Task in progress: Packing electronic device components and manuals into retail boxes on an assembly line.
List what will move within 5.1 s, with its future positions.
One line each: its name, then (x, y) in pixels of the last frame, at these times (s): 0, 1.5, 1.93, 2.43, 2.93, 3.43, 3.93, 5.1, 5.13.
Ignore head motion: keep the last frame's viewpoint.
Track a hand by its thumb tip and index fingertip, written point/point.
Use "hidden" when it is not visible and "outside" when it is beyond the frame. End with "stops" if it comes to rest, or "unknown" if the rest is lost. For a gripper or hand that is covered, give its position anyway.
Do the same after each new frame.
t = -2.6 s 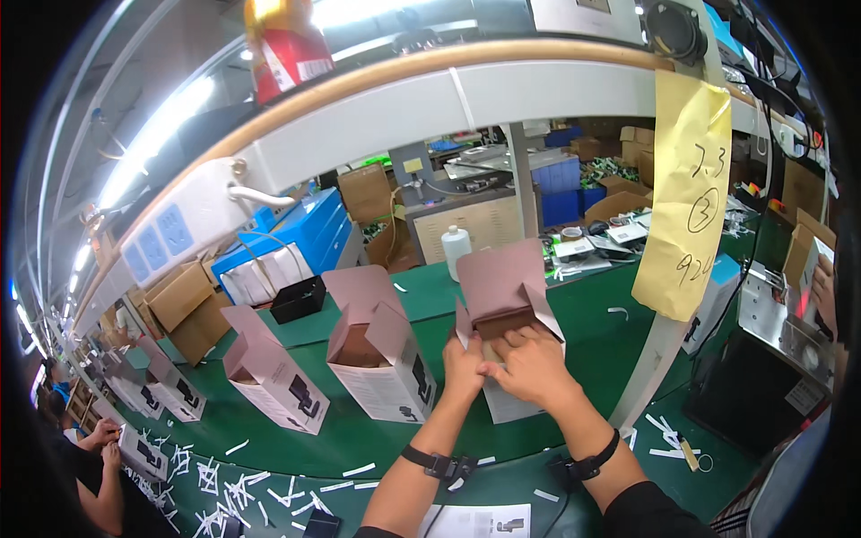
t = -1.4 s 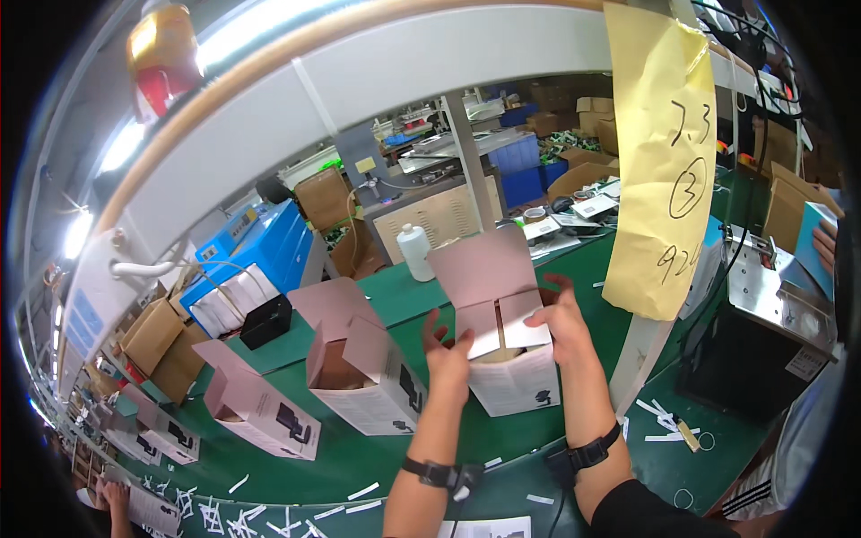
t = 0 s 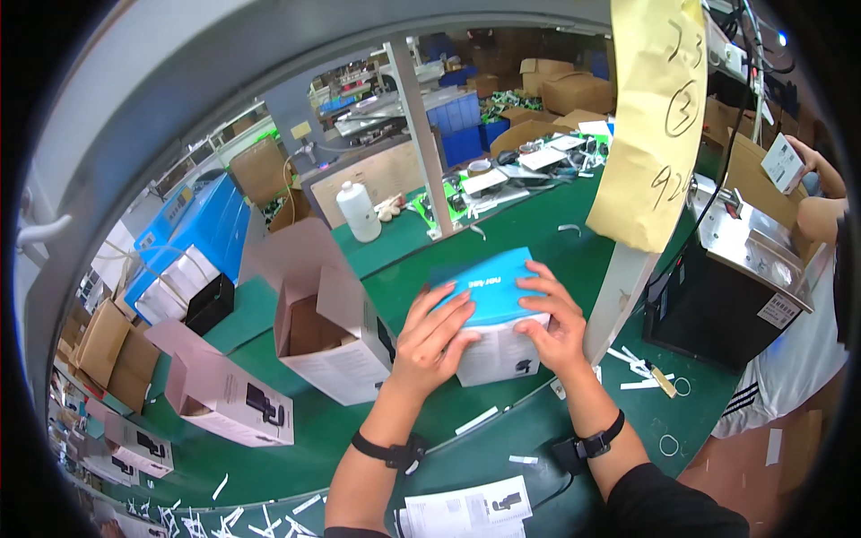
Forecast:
white retail box with blue lid: (491, 320) (526, 299) (561, 271) stops
white retail box with blue lid: (332, 336) (332, 336) (371, 337) (342, 411) (373, 413) (411, 410) (419, 381) (447, 356) (450, 356)
white instruction manual: (468, 506) (486, 464) (254, 488) (324, 477) (376, 480) (350, 429) (363, 414) hidden hidden
left hand: (477, 333)/(471, 307) (473, 463)/(461, 454) (330, 476)/(304, 462) (361, 453)/(347, 449) (388, 454)/(379, 459) (377, 430)/(338, 425) (383, 396)/(334, 383) (421, 370)/(401, 336) (424, 368)/(406, 332)
right hand: (509, 329)/(521, 304) (453, 306)/(433, 279) (439, 287)/(427, 270) (443, 422)/(446, 421) (456, 450)/(452, 449) (473, 451)/(473, 448) (462, 429)/(476, 422) (479, 337)/(477, 332) (479, 332)/(479, 330)

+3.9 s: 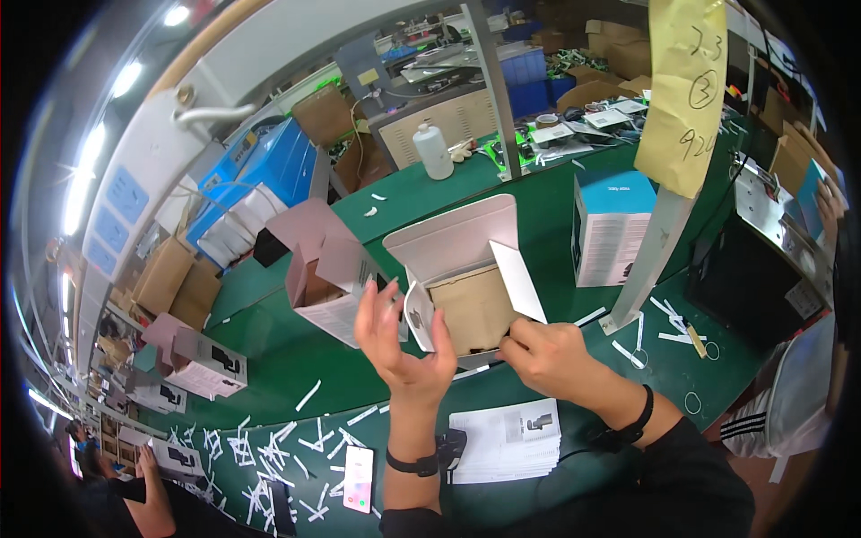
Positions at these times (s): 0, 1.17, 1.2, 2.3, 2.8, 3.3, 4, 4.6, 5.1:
white retail box with blue lid: (471, 303) (499, 285) (501, 285) (527, 282) (537, 278) (530, 267) (560, 263) stops
left hand: (437, 310)/(396, 289) (474, 296)/(459, 262) (478, 294)/(464, 259) (521, 315)/(489, 257) (521, 311)/(522, 276) (526, 309)/(520, 282) (340, 438)/(325, 425) (360, 490)/(351, 487) (351, 488)/(349, 489)
right hand: (505, 355)/(518, 350) (530, 270)/(529, 266) (531, 265)/(531, 265) (549, 320)/(533, 263) (568, 283)/(562, 269) (553, 311)/(562, 277) (613, 235)/(607, 231) (621, 234)/(615, 228) (620, 238)/(615, 231)

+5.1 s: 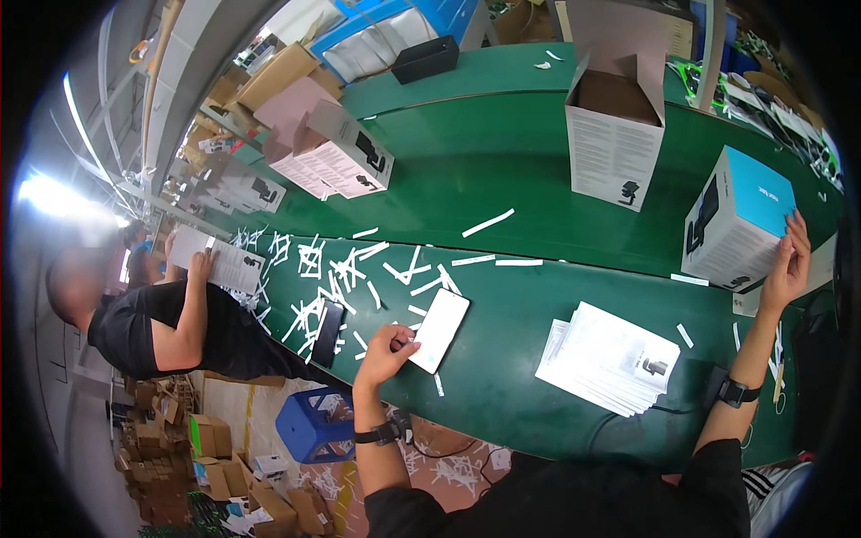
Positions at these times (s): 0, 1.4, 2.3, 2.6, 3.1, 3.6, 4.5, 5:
white retail box with blue lid: (737, 221) (745, 218) (730, 203) (742, 205) (801, 223) stops
white retail box with blue lid: (615, 137) (615, 137) (615, 137) (615, 137) (615, 137) (676, 143) (691, 183) (681, 182)
white instruction manual: (624, 350) (624, 350) (624, 350) (624, 350) (626, 348) (595, 136) hidden hidden
left hand: (413, 336)/(409, 336) (412, 335)/(406, 330) (427, 301)/(420, 289) (489, 319)/(490, 310) (608, 356)/(610, 316) (598, 184)/(576, 159) (629, 92)/(595, 22) (635, 117)/(628, 76)
right hand: (786, 238)/(785, 228) (786, 234)/(788, 223) (787, 201)/(781, 197) (785, 202)/(784, 198) (727, 214)/(736, 191) (668, 163)/(667, 150) (688, 171)/(705, 141) (689, 167)/(702, 134)

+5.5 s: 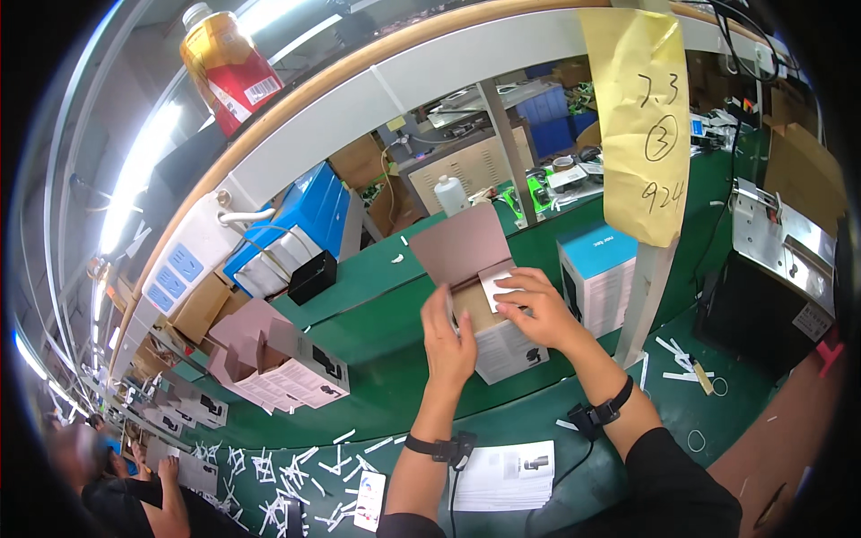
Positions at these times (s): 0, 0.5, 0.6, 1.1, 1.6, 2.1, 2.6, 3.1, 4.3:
white retail box with blue lid: (498, 325) (504, 328) (506, 328) (520, 321) (532, 311) (555, 307) (562, 302) (533, 302) (569, 298)
left hand: (464, 314)/(444, 286) (464, 317)/(462, 290) (466, 317)/(466, 288) (494, 302)/(471, 286) (523, 319)/(498, 294) (532, 297)/(501, 266) (546, 332)/(539, 309) (529, 321)/(530, 307) (504, 492)/(499, 444)
right hand: (501, 314)/(497, 299) (512, 307)/(505, 298) (516, 305)/(509, 297) (530, 298)/(522, 285) (539, 302)/(541, 276) (564, 283)/(567, 262) (577, 307)/(578, 295) (555, 322)/(562, 306) (602, 276)/(596, 272)

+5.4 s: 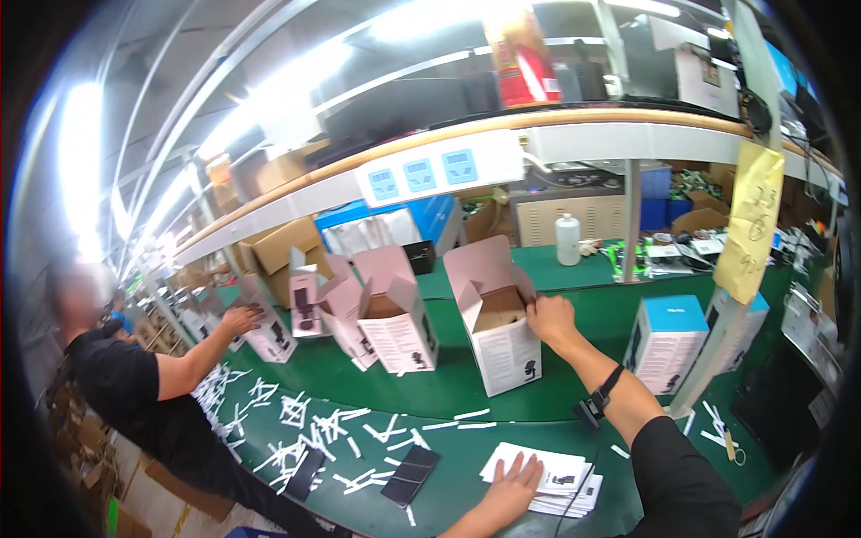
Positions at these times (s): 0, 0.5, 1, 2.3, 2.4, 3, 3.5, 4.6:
white retail box with blue lid: (502, 334) (573, 345) (586, 341) (600, 336) (599, 337) (617, 335) (611, 335) (623, 346)
white instruction manual: (541, 472) (532, 471) (556, 300) (578, 291) (576, 292) hidden hidden hidden
left hand: (523, 488)/(538, 465) (511, 490)/(514, 487) (555, 313)/(538, 292) (559, 323)/(566, 276) (557, 322)/(564, 275) (580, 313)/(579, 281) (573, 318)/(576, 299) (608, 306)/(600, 296)
right hand: (529, 305)/(538, 309) (601, 338)/(607, 346) (612, 339)/(619, 344) (629, 335)/(636, 339) (629, 335)/(636, 338) (649, 325)/(673, 303) (630, 337)/(635, 316) (635, 309)/(642, 300)

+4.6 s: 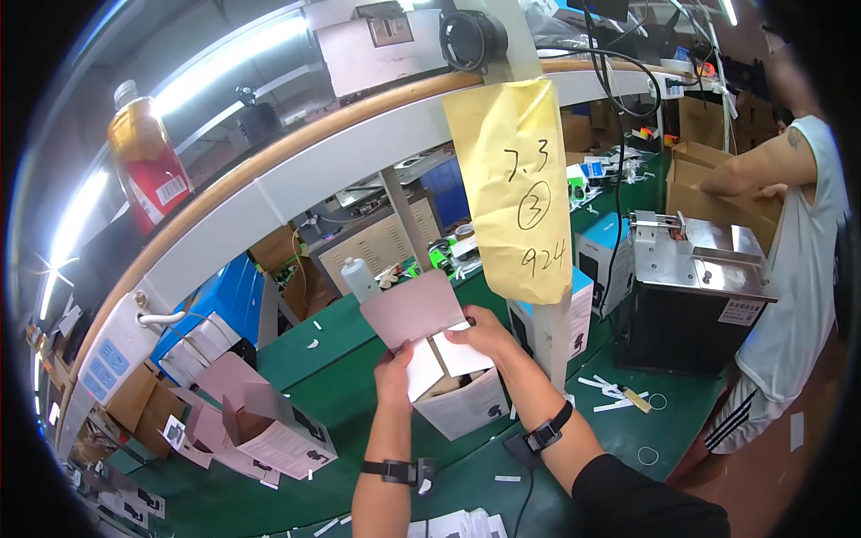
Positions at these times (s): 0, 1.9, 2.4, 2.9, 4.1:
white retail box with blue lid: (451, 377) (486, 364) (482, 358) (491, 351) (510, 341)
white instruction manual: (432, 528) (432, 528) (432, 528) (432, 528) (408, 531)
left hand: (413, 346)/(403, 337) (468, 388)/(458, 345) (469, 386)/(463, 357) (472, 366)/(468, 350) (470, 521)/(442, 492)
right hand: (442, 337)/(449, 319) (489, 363)/(492, 354) (499, 356)/(496, 355) (489, 364)/(495, 352) (400, 385)/(385, 373)

